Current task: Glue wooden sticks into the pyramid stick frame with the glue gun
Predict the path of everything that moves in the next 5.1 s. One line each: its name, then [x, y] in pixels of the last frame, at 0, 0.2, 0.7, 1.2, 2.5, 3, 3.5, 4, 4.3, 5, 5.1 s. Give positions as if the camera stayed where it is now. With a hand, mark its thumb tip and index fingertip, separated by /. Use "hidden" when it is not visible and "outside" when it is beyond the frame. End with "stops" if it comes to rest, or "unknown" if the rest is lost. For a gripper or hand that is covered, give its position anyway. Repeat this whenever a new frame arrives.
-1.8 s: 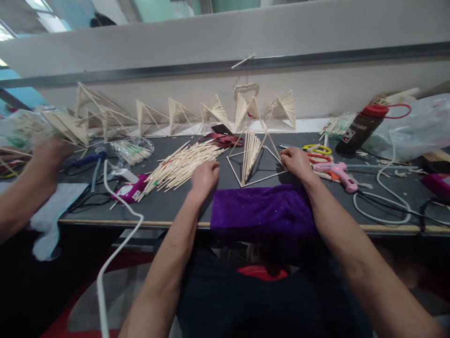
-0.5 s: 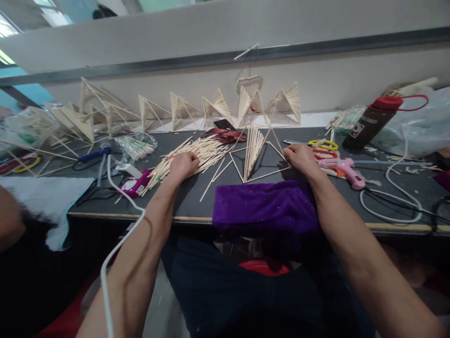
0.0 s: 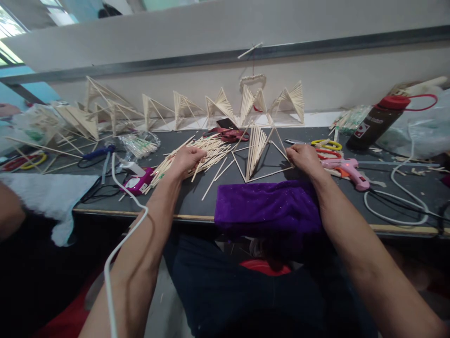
thin wooden stick: [196, 170] [206, 172] [237, 144] [215, 155] [268, 124] [278, 113] [260, 132] [262, 134] [262, 135] stops
left hand: [207, 155]/[204, 159] [213, 159]/[211, 162] [240, 139]/[236, 144] [218, 152]/[215, 154] [260, 135]/[260, 137] [250, 136]/[251, 137] [254, 149]/[255, 142] [257, 152]/[259, 144] stops
right hand: [289, 150]/[287, 159] [289, 151]/[288, 159] [292, 139]/[292, 144] [285, 145]/[286, 151] [278, 108]/[276, 107] [278, 93]/[281, 93] [262, 115]/[265, 117] [261, 119]/[264, 121] [262, 121]/[263, 124] [264, 124]/[266, 125] [264, 124]/[266, 125]

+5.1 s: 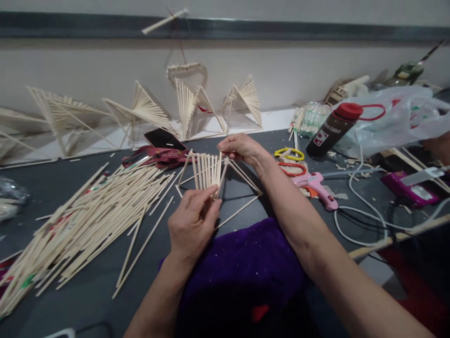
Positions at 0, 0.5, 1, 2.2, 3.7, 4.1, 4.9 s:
thin wooden stick: [219, 173] [224, 174] [238, 109] [75, 263] [173, 202] [176, 200] [183, 192]
left hand: [217, 201]/[217, 188] [217, 198]/[218, 185] [136, 222]/[137, 210] [93, 270]/[97, 267] [141, 225]/[141, 227] [92, 218]/[97, 217] [127, 210]/[128, 211]
right hand: [218, 149]/[221, 150] [222, 150]/[229, 154] [262, 89]/[263, 102] [152, 222]/[146, 220] [169, 159]/[182, 172] [172, 154]/[184, 167] [175, 150]/[188, 159]

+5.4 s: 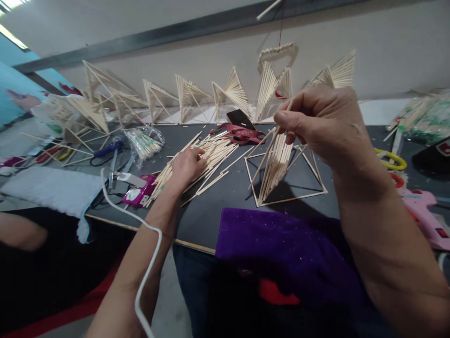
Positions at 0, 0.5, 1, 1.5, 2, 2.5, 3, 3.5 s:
thin wooden stick: [266, 153] [265, 155] [265, 154] [266, 153] [243, 160] hidden hidden hidden
thin wooden stick: hidden hidden hidden hidden [205, 129] [240, 155] [305, 119] [296, 136]
left hand: [202, 160]/[202, 153] [218, 161]/[218, 164] [217, 164]/[215, 167] [235, 160]/[231, 163] [205, 135]/[208, 133] [244, 158]/[245, 158] [283, 155]/[279, 143] [291, 158]/[286, 152]
right hand: [274, 117]/[283, 129] [272, 118]/[282, 130] [270, 120]/[277, 130] [271, 119]/[276, 129] [241, 142]/[241, 147] [268, 111]/[262, 110] [333, 68]/[335, 77] [305, 115]/[310, 119]

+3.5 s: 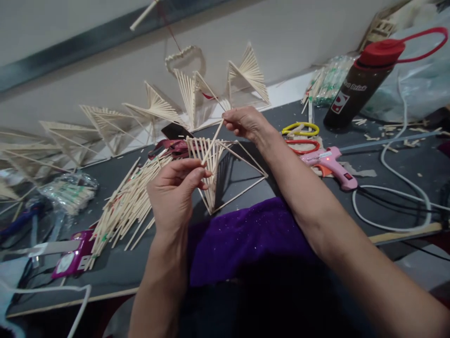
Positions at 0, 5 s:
thin wooden stick: [213, 141] [229, 170]
left hand: [204, 168]/[199, 163] [195, 170]/[193, 165]

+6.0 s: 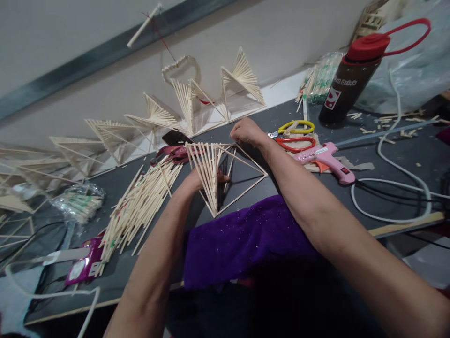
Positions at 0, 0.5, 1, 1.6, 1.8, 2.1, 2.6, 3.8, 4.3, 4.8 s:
pyramid stick frame: [220, 177] [220, 177] [220, 177] [220, 177] [220, 177] [220, 177] [220, 177] [213, 172] [209, 173] [216, 166]
thin wooden stick: [229, 173] [225, 169] [220, 167] [161, 211] [153, 182] [190, 148] [204, 129] [217, 118] [217, 140] [215, 137]
left hand: [229, 179]/[218, 183] [223, 179]/[217, 181] [210, 183]/[207, 184] [156, 221]/[158, 213] [148, 210]/[147, 196] [179, 176]/[180, 166] [180, 168]/[184, 166] [209, 165]/[211, 172] [207, 166]/[211, 167] [183, 165]/[183, 161]
right hand: [236, 139]/[233, 139] [235, 139]/[232, 141] [234, 140]/[232, 141] [230, 130]/[227, 132] [219, 106]/[218, 112] [199, 108]/[200, 113] [198, 90]/[214, 103] [222, 91]/[232, 101] [219, 113]/[229, 116] [227, 111]/[231, 116]

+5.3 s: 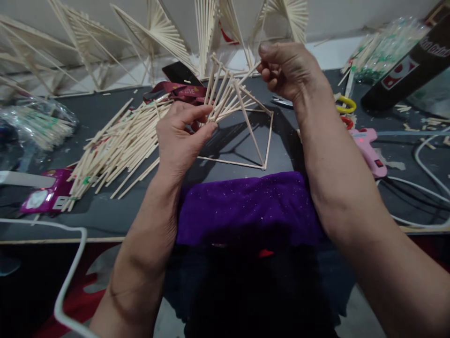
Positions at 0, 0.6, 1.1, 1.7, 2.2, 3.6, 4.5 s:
thin wooden stick: [236, 91] [237, 93] [237, 96] [237, 98] [240, 102] [236, 107] [227, 116]
left hand: [219, 125]/[214, 112] [218, 123]/[216, 116] [217, 123]/[215, 116] [213, 121]/[214, 117] [212, 120]/[213, 116] [212, 120]/[213, 116] [187, 112]/[188, 101]
right hand: [257, 50]/[263, 59] [256, 62]/[261, 70] [256, 73]/[262, 80] [256, 76]/[261, 82] [264, 91]/[259, 91] [259, 106]/[261, 104] [260, 131]/[255, 129]

